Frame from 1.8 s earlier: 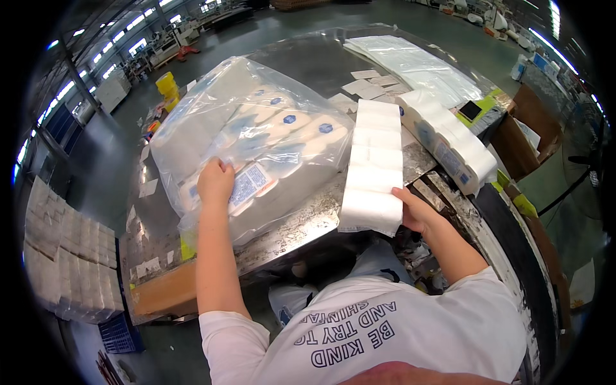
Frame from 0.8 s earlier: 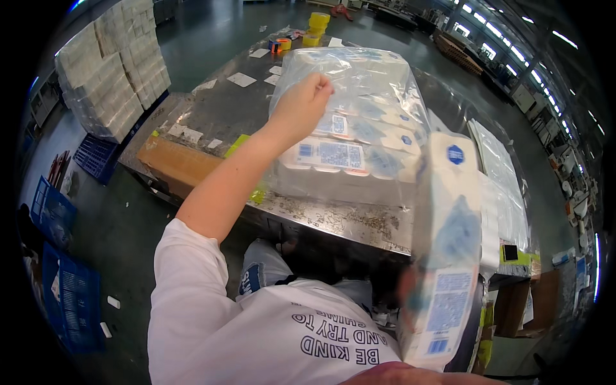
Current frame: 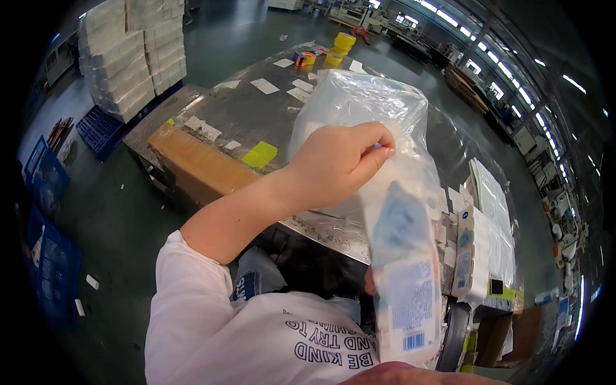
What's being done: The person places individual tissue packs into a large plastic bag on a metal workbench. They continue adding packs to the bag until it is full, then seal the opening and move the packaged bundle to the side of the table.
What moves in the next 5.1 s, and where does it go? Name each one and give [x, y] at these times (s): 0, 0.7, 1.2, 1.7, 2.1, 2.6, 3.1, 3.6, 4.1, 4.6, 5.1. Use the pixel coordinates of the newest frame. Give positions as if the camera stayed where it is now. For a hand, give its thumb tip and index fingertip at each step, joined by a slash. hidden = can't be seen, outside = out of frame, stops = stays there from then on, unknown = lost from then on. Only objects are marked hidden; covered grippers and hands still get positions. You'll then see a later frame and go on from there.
large clear plastic bag: [364, 130] [365, 139] [378, 145] [390, 164] [391, 162] [388, 159] [390, 160] [387, 154] [381, 142] [386, 146] [390, 144]
white and blue tissue pack: [402, 245] [387, 101] stops
white and blue tissue pack: [472, 253] [472, 253] [472, 253] [471, 253] [466, 247] [460, 241] [440, 264] [424, 270] [408, 257] [398, 170] [397, 116]
left hand: [383, 154]/[385, 151] [401, 239]/[401, 233] [360, 179]/[358, 177] [353, 166]/[349, 166] [349, 166]/[345, 166] [349, 166]/[344, 166] [350, 166]/[345, 166] [350, 168]/[345, 167] [371, 130]/[374, 139] [421, 156]/[420, 157] [395, 225]/[393, 223]
right hand: [439, 268]/[416, 240] [348, 154]/[352, 139] [353, 179]/[352, 158] [482, 284]/[484, 289] [461, 274]/[461, 276] [435, 275]/[448, 278] [415, 306]/[413, 301] [427, 288]/[419, 276] [436, 290]/[422, 266] [381, 180]/[371, 173] [340, 155]/[348, 133]

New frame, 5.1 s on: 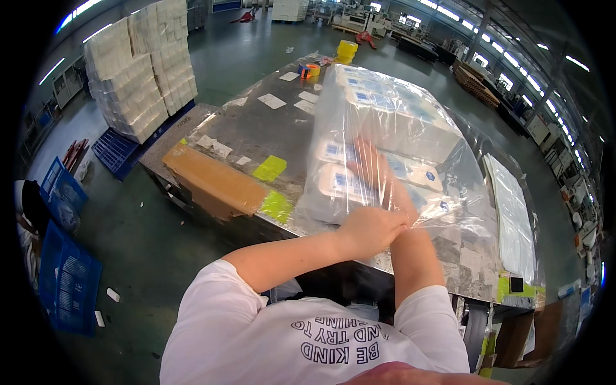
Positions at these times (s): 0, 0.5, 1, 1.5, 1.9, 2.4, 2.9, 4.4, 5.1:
white and blue tissue pack: hidden hidden [489, 247] [489, 247] [489, 247] [489, 247] [489, 247] [479, 244] [447, 267]
left hand: [403, 230]/[402, 228] [388, 188]/[385, 188] [373, 160]/[371, 159] [374, 155]/[371, 157] [374, 156]/[371, 158] [373, 157]/[370, 158] [374, 157]/[370, 158] [373, 159]/[371, 159] [377, 173]/[375, 168]
right hand: [351, 163]/[357, 142] [395, 190]/[400, 175] [400, 248]/[418, 232] [401, 249]/[409, 239] [402, 249]/[409, 239] [403, 250]/[409, 239] [454, 271]/[464, 260] [464, 286]/[474, 282] [446, 290]/[440, 281]

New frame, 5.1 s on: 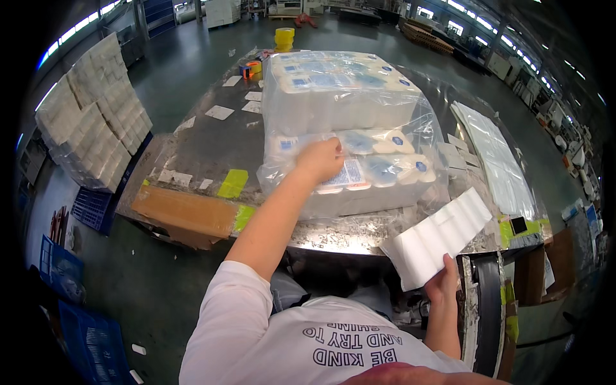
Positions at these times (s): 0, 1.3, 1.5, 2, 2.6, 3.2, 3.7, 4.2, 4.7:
white and blue tissue pack: [438, 239] [404, 191] [372, 143] [348, 113] stops
left hand: [338, 157]/[335, 152] [370, 178]/[369, 175] [379, 200]/[380, 197] [315, 148]/[312, 151] [330, 156]/[331, 152] outside/[422, 384] outside [370, 359]/[390, 361] [467, 342]/[493, 337]
right hand: [446, 254]/[438, 245] [401, 204]/[379, 196] [355, 215]/[349, 197] [400, 172]/[402, 157] [385, 219]/[392, 206] [388, 220]/[394, 207] unknown

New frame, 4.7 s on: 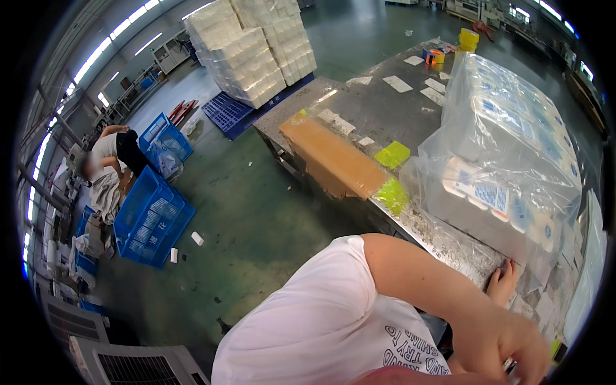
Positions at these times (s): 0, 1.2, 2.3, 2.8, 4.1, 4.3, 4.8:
large clear plastic bag: [505, 159] [505, 159] [505, 159] [505, 159] [519, 169] [529, 174] [543, 183]
white and blue tissue pack: hidden [527, 384] [557, 313] [555, 314] [517, 314] [529, 322] [494, 290]
right hand: [499, 275]/[508, 265] [498, 277]/[507, 267] [546, 348]/[554, 348] [545, 353]/[541, 363] [514, 342]/[513, 319] [515, 344]/[510, 320] [511, 298]/[498, 274]

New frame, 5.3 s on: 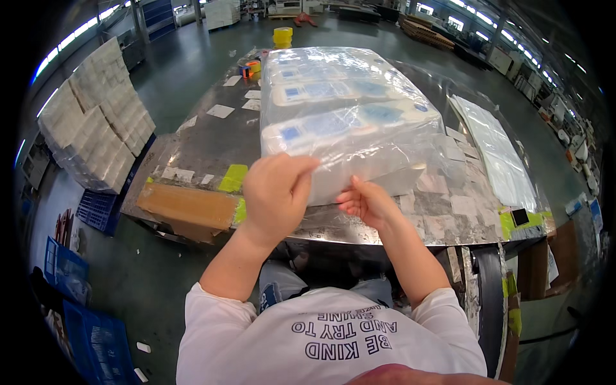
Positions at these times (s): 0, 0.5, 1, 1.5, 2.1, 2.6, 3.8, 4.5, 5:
large clear plastic bag: [348, 125] [342, 123] [332, 123] [281, 192] [212, 128] [212, 114] [200, 114] stops
white and blue tissue pack: hidden hidden hidden hidden hidden [454, 190] [477, 192] [466, 172] [466, 172]
left hand: [307, 172]/[313, 168] [250, 195]/[243, 182] [253, 196]/[263, 200] [168, 270]/[185, 281] [164, 161]/[160, 175] [161, 138]/[156, 151] [345, 211]/[332, 215] [338, 215]/[326, 218] [339, 216]/[327, 219]
right hand: [358, 175]/[343, 188] [458, 181]/[472, 177] [409, 189]/[407, 189] [368, 256]/[365, 249] [253, 168]/[258, 172] [249, 156]/[252, 156] [501, 198]/[504, 201] [486, 185]/[496, 183] [486, 186]/[494, 183]

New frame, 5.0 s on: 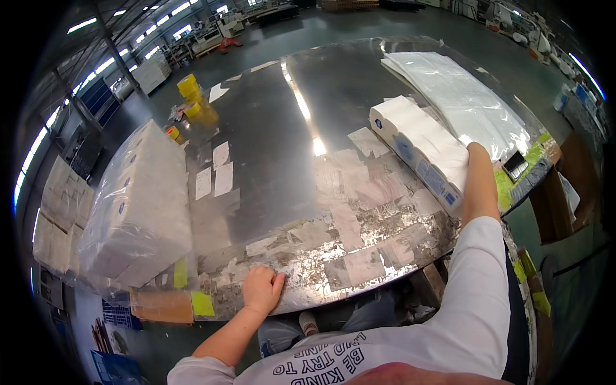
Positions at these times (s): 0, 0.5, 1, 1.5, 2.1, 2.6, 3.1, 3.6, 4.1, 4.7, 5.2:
large clear plastic bag: [460, 101] [455, 98] [449, 95] [373, 155] [211, 245] [206, 279] [222, 285] [252, 279] [245, 314] [211, 349] [267, 285]
left hand: [283, 277]/[273, 283] [290, 275]/[280, 281] [291, 273]/[283, 278] [291, 272]/[283, 271] [243, 299]/[252, 290] [253, 311]/[269, 298] [285, 317]/[292, 319] [210, 306]/[216, 311] [177, 306]/[179, 306] [248, 315]/[235, 303] [195, 286]/[196, 277]
right hand: [461, 146]/[469, 137] [471, 140]/[476, 135] [482, 126]/[484, 126] [320, 149]/[325, 149] [272, 270]/[263, 250] [299, 303]/[291, 299] [288, 335]/[281, 311] [411, 220]/[412, 224] [431, 180]/[414, 197] [257, 286]/[276, 266] [432, 166]/[430, 160]

